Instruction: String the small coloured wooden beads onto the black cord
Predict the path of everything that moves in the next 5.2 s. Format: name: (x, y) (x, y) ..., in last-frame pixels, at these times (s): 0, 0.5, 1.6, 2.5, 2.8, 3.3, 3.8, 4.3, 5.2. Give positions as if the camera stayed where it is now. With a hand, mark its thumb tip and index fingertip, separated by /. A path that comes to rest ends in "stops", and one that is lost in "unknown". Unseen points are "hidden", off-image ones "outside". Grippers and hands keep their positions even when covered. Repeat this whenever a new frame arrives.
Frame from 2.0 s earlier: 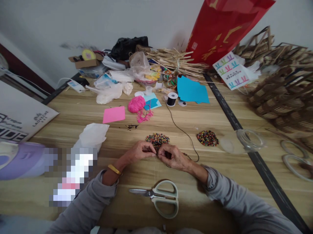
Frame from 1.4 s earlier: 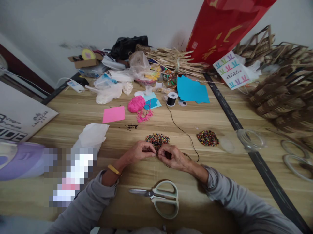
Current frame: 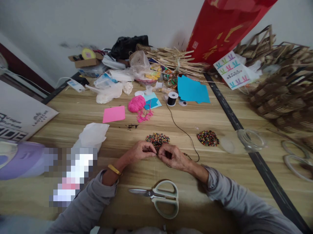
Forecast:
left hand: (156, 157)/(156, 155) (156, 157)/(155, 155) (156, 157)/(156, 155) (157, 159)/(155, 156) (157, 158)/(156, 157) (157, 158)/(156, 158) (156, 157)/(156, 157) (157, 157)/(156, 156) (153, 148)/(153, 149)
right hand: (160, 156)/(160, 158) (160, 156)/(160, 158) (159, 156)/(160, 158) (157, 158)/(158, 158) (159, 159)/(160, 159) (157, 162)/(160, 158) (158, 157)/(159, 159) (158, 158)/(159, 158) (160, 150)/(162, 153)

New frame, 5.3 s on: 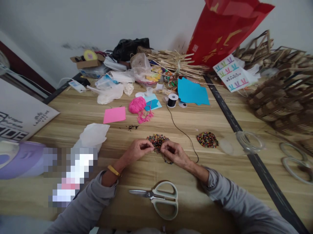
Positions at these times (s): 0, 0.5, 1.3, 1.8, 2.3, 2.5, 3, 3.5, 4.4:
left hand: (153, 149)/(153, 150) (153, 152)/(155, 153) (156, 152)/(157, 153) (155, 148)/(154, 148) (157, 151)/(156, 149) (157, 152)/(156, 150) (158, 153)/(157, 150) stops

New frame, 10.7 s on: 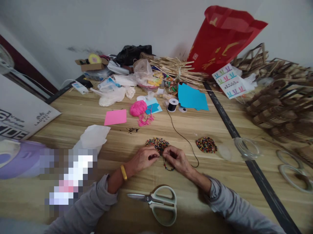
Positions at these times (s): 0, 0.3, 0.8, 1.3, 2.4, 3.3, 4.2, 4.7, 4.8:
small wooden bead: hidden hidden hidden (158, 153) (160, 157) stops

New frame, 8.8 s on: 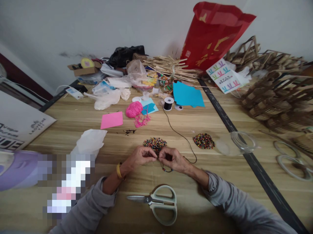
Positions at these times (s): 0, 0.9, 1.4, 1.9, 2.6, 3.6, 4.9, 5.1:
right hand: (159, 160)/(161, 161) (159, 160)/(160, 161) (157, 163)/(160, 161) (157, 162)/(160, 162) (158, 172)/(162, 170) (160, 160)/(162, 161) stops

